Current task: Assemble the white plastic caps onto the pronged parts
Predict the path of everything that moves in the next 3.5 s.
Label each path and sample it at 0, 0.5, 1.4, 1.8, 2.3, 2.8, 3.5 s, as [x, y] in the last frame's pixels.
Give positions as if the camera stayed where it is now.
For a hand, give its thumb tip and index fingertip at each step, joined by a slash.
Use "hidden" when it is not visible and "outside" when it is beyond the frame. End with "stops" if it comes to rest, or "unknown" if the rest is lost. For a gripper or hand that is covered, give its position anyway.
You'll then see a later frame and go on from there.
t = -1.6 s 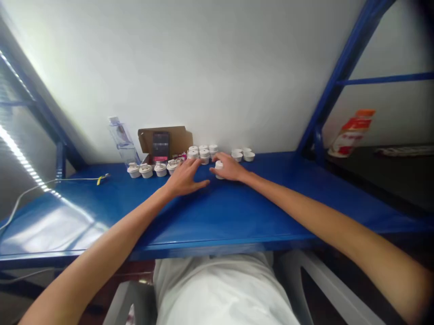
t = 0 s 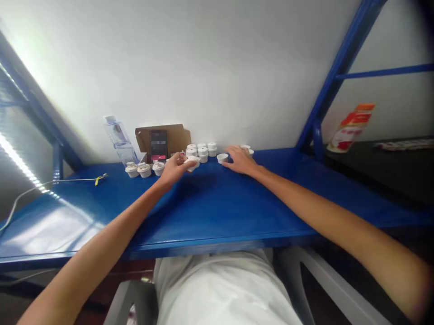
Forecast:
white pronged part: [192, 162] [195, 164] [198, 171] [197, 170] [191, 168] [182, 164] hidden
white pronged part: [212, 146] [212, 146] [212, 146] [212, 146] [212, 146] [212, 146] [218, 160]
white plastic cap: [212, 153] [212, 153] [212, 153] [212, 153] [212, 153] [212, 153] [219, 167]
left hand: [197, 162]/[187, 162] [201, 165]/[191, 164] [202, 176]/[194, 169] [201, 176]/[198, 162] [195, 173]/[192, 164] [185, 168]/[182, 159] [198, 172]/[195, 159]
right hand: [223, 161]/[224, 154] [213, 171]/[216, 165] [218, 166]/[221, 156] [218, 166]/[220, 158] [218, 166]/[220, 161] [218, 167]/[219, 158] [216, 160]/[217, 154]

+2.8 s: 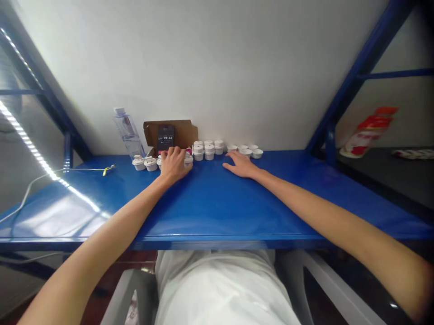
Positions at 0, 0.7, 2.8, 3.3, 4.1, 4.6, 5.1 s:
white pronged part: [219, 144] [225, 157] hidden hidden [130, 170] stops
white plastic cap: [219, 151] [225, 165] [233, 155] stops
white pronged part: [210, 150] [210, 150] [210, 150] [210, 150] [205, 168] [195, 158] [174, 148]
left hand: [191, 164]/[188, 155] [204, 169]/[201, 155] unknown
right hand: [224, 165]/[225, 156] [222, 158]/[224, 152] [233, 155]/[231, 155] [233, 156]/[231, 153] [204, 157]/[208, 163] [198, 149]/[198, 156] [211, 159]/[213, 154]

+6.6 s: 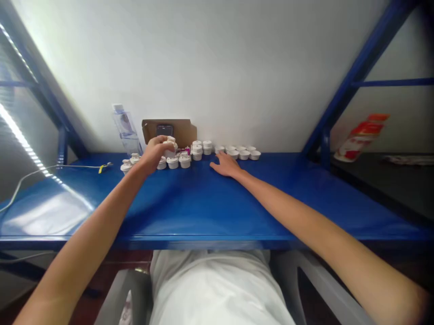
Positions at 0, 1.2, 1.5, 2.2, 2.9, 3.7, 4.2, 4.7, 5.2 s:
white pronged part: [207, 144] [203, 163] [209, 168] [185, 156] [188, 164] [168, 170] [155, 170] stops
white plastic cap: [207, 152] [212, 162] [215, 170] [217, 155] [220, 156] stops
white pronged part: [197, 150] [197, 150] [197, 150] [197, 150] [197, 150] [197, 150] [197, 150] [197, 153] [199, 170]
white plastic cap: [197, 157] [197, 157] [197, 157] [197, 157] [197, 157] [197, 157] [197, 157] [197, 160] [207, 171]
right hand: [211, 163]/[214, 156] [209, 153]/[209, 164] [205, 156]/[208, 172] [216, 160]/[215, 153] [219, 160]/[213, 157] [224, 157]/[219, 149] [213, 160]/[209, 151] [198, 159]/[195, 149] [200, 159]/[204, 173]

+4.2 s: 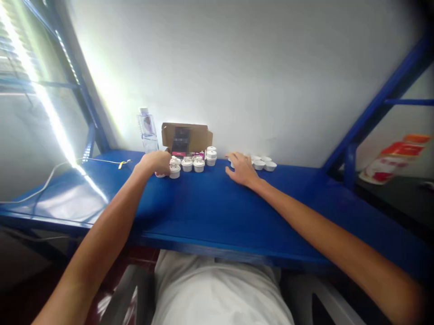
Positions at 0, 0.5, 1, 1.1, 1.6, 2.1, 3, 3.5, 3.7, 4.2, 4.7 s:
white pronged part: [212, 155] [211, 158] [214, 175] [214, 173] [217, 169] [207, 175] [201, 173] [192, 171] [189, 170] [188, 170] hidden
white plastic cap: [211, 162] [211, 165] [221, 177] [223, 175] [225, 171] [223, 167] [223, 158] stops
white pronged part: [212, 149] [212, 149] [212, 149] [212, 149] [212, 149] [212, 149] [212, 149] [212, 149] [212, 149] [211, 155] [216, 172]
white plastic cap: hidden hidden [212, 157] [212, 157] [212, 157] [212, 157] [212, 157] [212, 157] [212, 157] [210, 161] [224, 171]
left hand: [170, 175]/[168, 169] [178, 169]/[176, 162] [220, 181]/[217, 169] [220, 179]/[218, 169] [221, 171]/[215, 166] [211, 176]/[209, 172] [203, 179]/[200, 171] [193, 176]/[196, 164] [189, 175]/[189, 168] [192, 174]/[191, 163] [220, 184]/[219, 164]
right hand: [228, 166]/[224, 157] [212, 163]/[211, 154] [216, 164]/[218, 178] [217, 161]/[217, 176] [220, 158]/[216, 168] [222, 172]/[224, 166] [221, 177]/[219, 174] [215, 170]/[215, 163] [213, 168]/[213, 160] [211, 160]/[211, 157] [217, 161]/[216, 173]

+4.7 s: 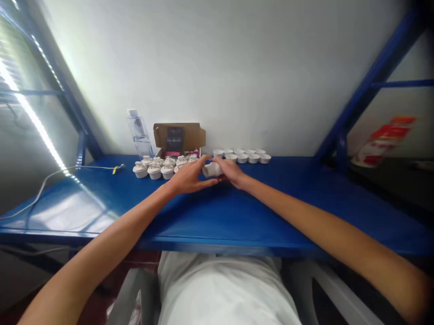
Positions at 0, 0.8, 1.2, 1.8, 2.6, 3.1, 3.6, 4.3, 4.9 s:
white pronged part: [210, 170] [206, 163] [199, 160] [200, 157] [188, 199] [199, 186] [199, 176] [195, 169] [195, 170]
white plastic cap: [218, 169] [216, 164] [217, 161] [221, 162] stops
left hand: [216, 181]/[213, 161] [211, 170]/[205, 162] [202, 152]/[199, 163] [201, 157]/[203, 155] [207, 168]/[200, 169] [198, 158]/[194, 164] [203, 175]/[202, 170] [198, 168]/[199, 166] [193, 165]/[196, 164]
right hand: [211, 159]/[211, 171] [212, 154]/[209, 161] [217, 167]/[212, 156] [220, 165]/[218, 161] [214, 172]/[209, 170] [195, 193]/[194, 185] [202, 182]/[204, 178] [209, 181]/[203, 167] [215, 177]/[212, 174]

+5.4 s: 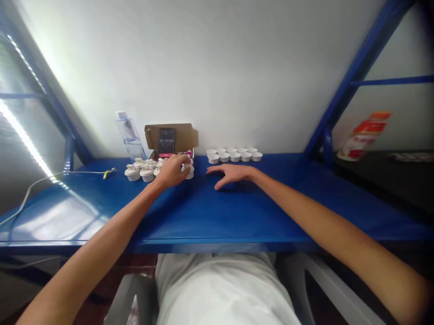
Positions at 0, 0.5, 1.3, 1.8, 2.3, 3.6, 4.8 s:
white plastic cap: [214, 159] [214, 159] [214, 159] [214, 159] [214, 159] [218, 164] [204, 169]
left hand: [188, 168]/[190, 166] [189, 169]/[190, 166] [190, 169]/[190, 166] [191, 170]/[191, 166] [190, 170]/[191, 166] [189, 169]/[191, 166] [198, 162]/[198, 167]
right hand: [216, 188]/[204, 175] [217, 194]/[204, 176] [217, 193]/[205, 176] [217, 191]/[205, 180] [217, 189]/[208, 180] [217, 171]/[213, 158] [203, 178]/[200, 166]

